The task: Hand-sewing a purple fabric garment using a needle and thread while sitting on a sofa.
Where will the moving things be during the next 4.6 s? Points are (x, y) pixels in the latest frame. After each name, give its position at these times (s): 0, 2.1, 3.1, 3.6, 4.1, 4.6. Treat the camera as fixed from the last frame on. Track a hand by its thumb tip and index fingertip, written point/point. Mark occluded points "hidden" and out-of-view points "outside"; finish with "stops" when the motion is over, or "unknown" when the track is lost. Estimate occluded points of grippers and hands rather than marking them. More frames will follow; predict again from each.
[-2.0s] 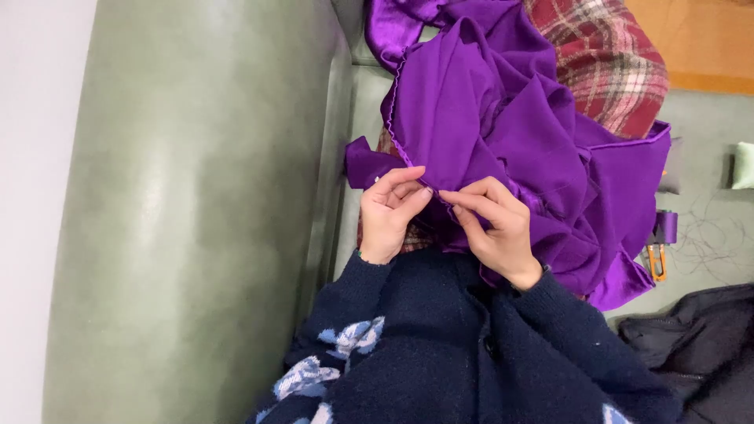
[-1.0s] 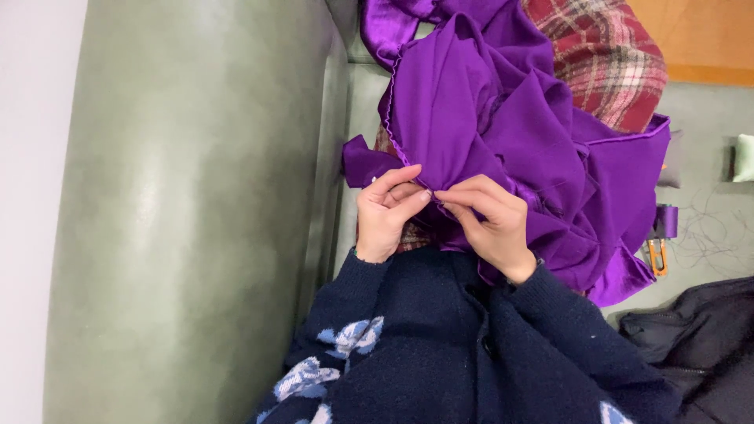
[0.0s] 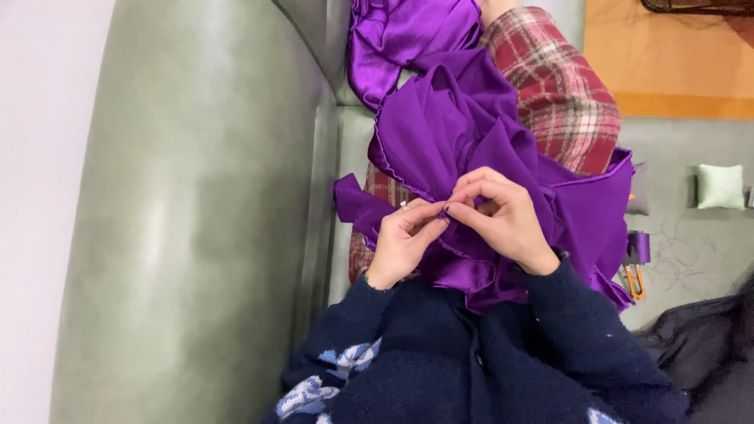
purple satin garment: (489, 153) (478, 149) (481, 139) (525, 134) (531, 140) (546, 151)
left hand: (446, 221)/(446, 202) (407, 151)/(412, 154) (371, 99)/(378, 113) outside (537, 175)/(549, 167) (559, 196)/(558, 173)
right hand: (448, 206)/(450, 197) outside (719, 291)/(724, 297) outside (681, 254)/(690, 251) (620, 246)/(628, 246)

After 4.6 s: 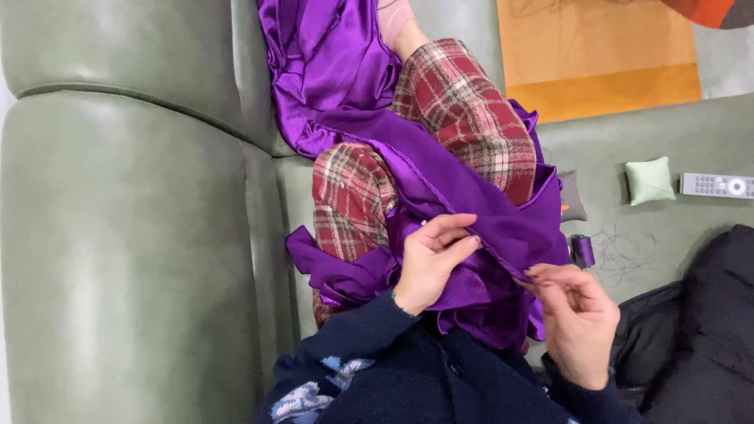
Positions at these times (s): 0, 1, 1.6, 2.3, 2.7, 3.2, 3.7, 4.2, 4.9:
sewing needle with thread: hidden (476, 249) (474, 254) (471, 257) (471, 260) (472, 254) (468, 253) (466, 258) (465, 263)
left hand: (477, 243)/(473, 219) (469, 250)/(466, 227) (467, 254)/(465, 226) (464, 259)/(463, 224) (460, 260)/(459, 227) (458, 251)/(455, 226) (456, 250)/(452, 225) (457, 255)/(454, 226) (455, 263)/(455, 225)
right hand: (542, 282)/(547, 283) (490, 260)/(483, 245) (483, 262)/(482, 250) (480, 260)/(479, 255) (474, 264)/(477, 259) (476, 257)/(476, 254) (477, 256)/(473, 251) (471, 262)/(471, 257) (465, 262)/(470, 262)

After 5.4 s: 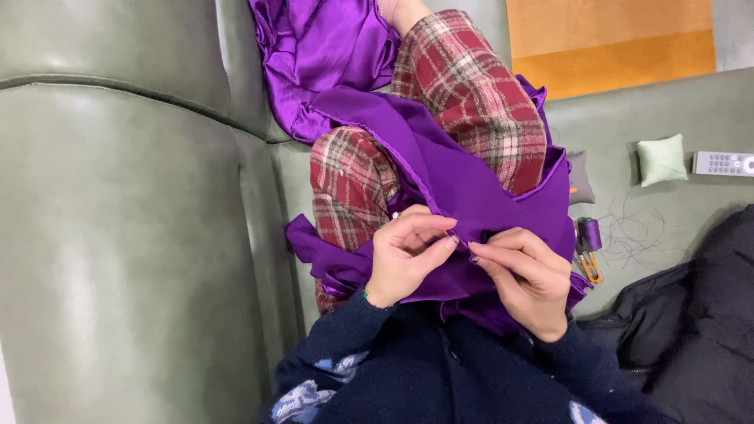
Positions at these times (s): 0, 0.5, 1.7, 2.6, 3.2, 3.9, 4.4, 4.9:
sewing needle with thread: (467, 247) (461, 249) (460, 252) (460, 256) (458, 258) (452, 245) (450, 249) (450, 252)
left hand: (452, 242)/(451, 220) (450, 247)/(446, 217) (451, 250)/(446, 214) (452, 255)/(449, 216) (449, 256)/(446, 219) (441, 240)/(437, 216) (442, 245)/(436, 216) (445, 249)/(439, 215)
right hand: (475, 250)/(475, 248) (475, 252)/(464, 249) (477, 261)/(468, 254) (477, 256)/(468, 256) (467, 256)/(462, 256) (470, 250)/(461, 244) (466, 255)/(457, 248) (463, 252)/(457, 249)

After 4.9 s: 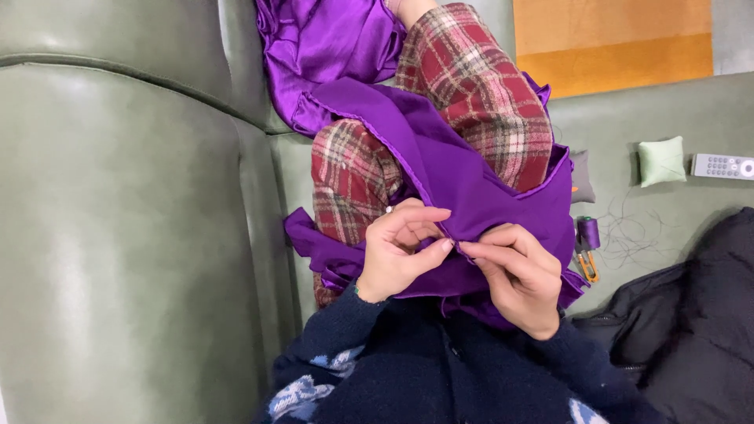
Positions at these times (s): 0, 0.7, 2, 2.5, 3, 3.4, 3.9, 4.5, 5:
purple satin garment: (459, 184) (459, 181) (465, 195) (469, 193) (466, 190) (454, 182) (483, 161) (470, 182) (480, 187)
sewing needle with thread: (458, 247) (465, 233) hidden hidden hidden hidden hidden hidden hidden
left hand: (451, 244)/(446, 209) (464, 239)/(464, 213) (452, 232)/(449, 244) (425, 222)/(429, 237) (432, 219)/(435, 227) (481, 235)/(494, 249) outside (372, 83)/(370, 58) (475, 227)/(487, 212)
right hand: (472, 247)/(465, 244) (472, 216)/(467, 226) (724, 51)/(703, 99) unknown

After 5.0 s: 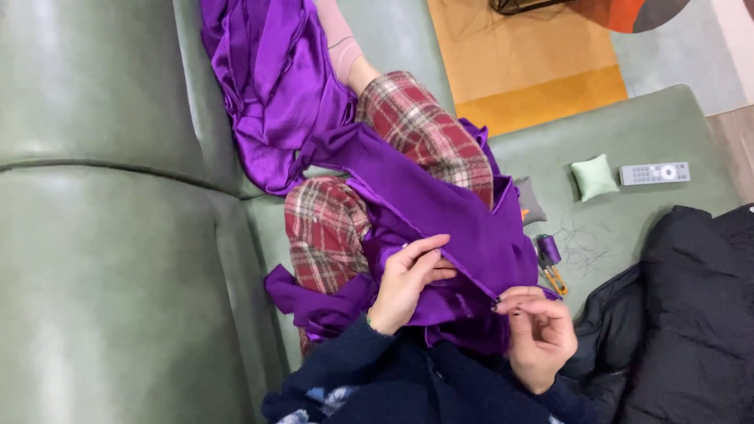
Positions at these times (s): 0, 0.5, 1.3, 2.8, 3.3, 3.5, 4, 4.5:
purple satin garment: (436, 218) (436, 219) (414, 221) (422, 219) stops
left hand: (438, 255)/(448, 239) (436, 262)/(426, 228) (424, 270)/(417, 246) (424, 274)/(419, 251) (428, 278)/(420, 253) (426, 279)/(418, 253) (428, 278)/(418, 247) (419, 272)/(413, 251)
right hand: (516, 307)/(523, 311) (481, 291)/(479, 293) (457, 276)/(457, 273) (443, 281)/(439, 269) (442, 280)/(437, 274) (437, 284)/(436, 277) (436, 279)/(438, 275) (438, 278)/(430, 275)

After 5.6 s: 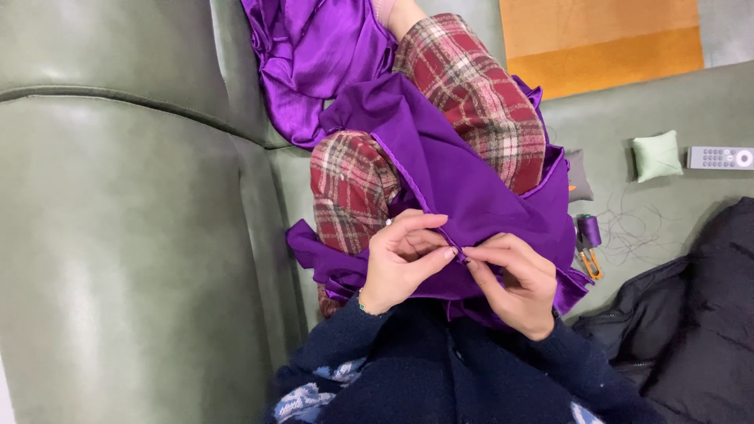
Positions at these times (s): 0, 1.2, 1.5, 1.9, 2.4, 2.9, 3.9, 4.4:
sewing needle with thread: (462, 253) (452, 257) (454, 254) (451, 248) (447, 251) (446, 252) (442, 239) (441, 243)
left hand: (451, 253)/(444, 217) (444, 254)/(441, 221) (444, 252)/(437, 215) (437, 244)/(434, 219) (438, 248)/(433, 222) (438, 251)/(433, 223) (432, 237)/(427, 214) (433, 242)/(428, 218)
right hand: (469, 256)/(468, 252) (461, 256)/(456, 256) (458, 254)/(457, 252) (467, 250)/(459, 246) (461, 255)/(454, 251) (454, 255)/(451, 254) (463, 243)/(449, 241) (458, 246)/(448, 244)

